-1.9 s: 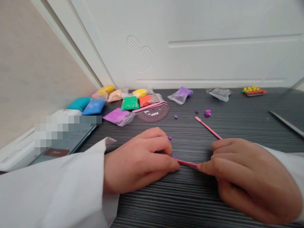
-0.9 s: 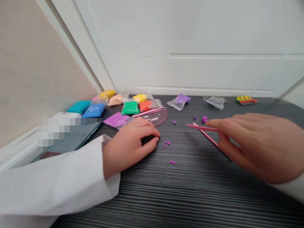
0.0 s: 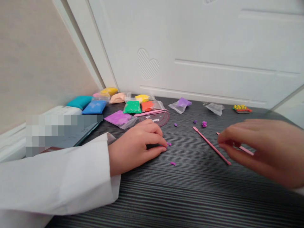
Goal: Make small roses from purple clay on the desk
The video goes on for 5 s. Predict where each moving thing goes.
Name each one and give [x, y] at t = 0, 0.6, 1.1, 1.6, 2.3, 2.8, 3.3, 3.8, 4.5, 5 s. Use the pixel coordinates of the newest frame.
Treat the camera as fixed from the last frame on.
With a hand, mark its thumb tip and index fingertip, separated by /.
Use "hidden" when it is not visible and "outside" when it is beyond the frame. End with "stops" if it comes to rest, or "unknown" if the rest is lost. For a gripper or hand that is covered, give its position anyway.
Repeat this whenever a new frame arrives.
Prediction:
small purple clay piece: [173, 163] [172, 167] hidden hidden [192, 168] [198, 170] [189, 167] [180, 163] [169, 162] hidden
left hand: [166, 147]/[169, 149] [164, 148]/[167, 152] [165, 149]/[168, 151] [164, 147]/[167, 150] [163, 147]/[166, 150] [164, 147]/[167, 149] [165, 147]/[167, 149] [164, 142]/[163, 145] [164, 138]/[163, 141] [163, 139]/[163, 142]
right hand: [224, 147]/[225, 151] [174, 168]/[172, 169] [197, 166]/[183, 167] [194, 172]/[188, 177] [193, 170]/[183, 168] [191, 175]/[195, 174] [192, 176]/[190, 174] [177, 170]/[176, 166] [178, 182]/[167, 162] [179, 189]/[169, 168]

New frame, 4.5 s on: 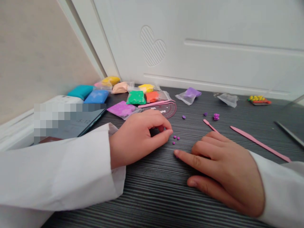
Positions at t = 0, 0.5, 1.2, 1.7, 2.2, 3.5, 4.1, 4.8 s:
small purple clay piece: [177, 156] hidden hidden hidden [178, 160] hidden [178, 158] [183, 161]
right hand: [188, 179]/[175, 156] [189, 187]/[177, 163] [190, 186]/[177, 165] [187, 199]/[172, 168] [195, 174]/[178, 159] [189, 184]/[175, 166] [192, 171]/[175, 161] [188, 160]/[183, 163]

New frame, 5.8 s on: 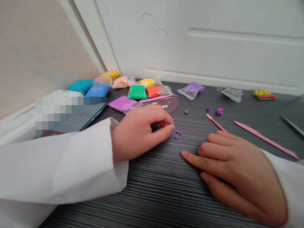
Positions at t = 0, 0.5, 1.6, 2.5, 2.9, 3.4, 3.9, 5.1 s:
small purple clay piece: [189, 151] [195, 145] [190, 139] [189, 141] [189, 139] [189, 137] [186, 145] [181, 155]
left hand: [172, 128]/[172, 131] [173, 127]/[173, 129] [180, 140]/[192, 138] [181, 141]/[192, 138] [180, 140]/[190, 138] [180, 140]/[188, 141] [181, 145]/[187, 147] [171, 151]/[180, 157]
right hand: [201, 172]/[178, 157] [207, 151]/[187, 142] [206, 165]/[182, 144] [206, 164]/[180, 145] [204, 163]/[180, 151] [205, 164]/[181, 136] [206, 149]/[191, 126] [204, 167]/[181, 159]

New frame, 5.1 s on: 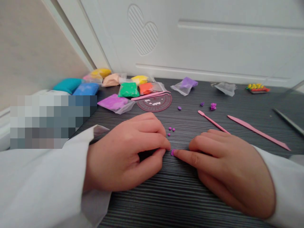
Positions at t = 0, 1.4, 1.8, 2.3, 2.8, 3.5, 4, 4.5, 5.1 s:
small purple clay piece: [173, 129] [173, 129] [173, 129] [173, 129] [173, 129] [173, 129] [173, 129] [175, 131] [193, 155]
left hand: [162, 149]/[172, 154] [165, 158]/[177, 163] [166, 158]/[177, 164] [165, 159]/[182, 160] [169, 172]/[183, 160] [165, 166]/[180, 166] [164, 144]/[174, 145] [161, 135]/[165, 137] [162, 140]/[169, 142]
right hand: [196, 163]/[173, 156] [199, 163]/[175, 154] [196, 166]/[178, 160] [201, 151]/[182, 147] [201, 150]/[181, 146] [201, 150]/[181, 144] [196, 145]/[182, 140] [179, 130]/[177, 132] [201, 168]/[192, 160]

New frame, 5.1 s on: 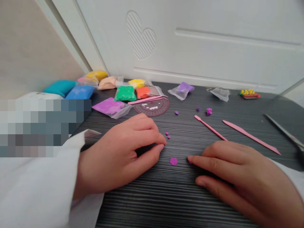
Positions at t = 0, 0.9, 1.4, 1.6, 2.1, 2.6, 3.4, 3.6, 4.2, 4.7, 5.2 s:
right hand: [199, 175]/[190, 166] [200, 183]/[188, 169] [209, 165]/[189, 163] [213, 173]/[195, 175] [212, 168]/[193, 168] [207, 174]/[189, 167] [212, 172]/[193, 172] [212, 173]/[193, 173] [211, 172]/[193, 172] [211, 171]/[190, 169] [213, 173]/[197, 176]

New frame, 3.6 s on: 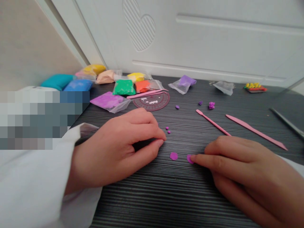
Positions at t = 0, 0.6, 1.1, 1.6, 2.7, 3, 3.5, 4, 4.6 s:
right hand: [214, 169]/[193, 168] [212, 167]/[193, 168] [212, 166]/[190, 164] [214, 168]/[197, 171] [207, 177]/[186, 162] [216, 166]/[188, 159] [207, 165]/[194, 164] [204, 163]/[192, 163] [204, 163]/[192, 164]

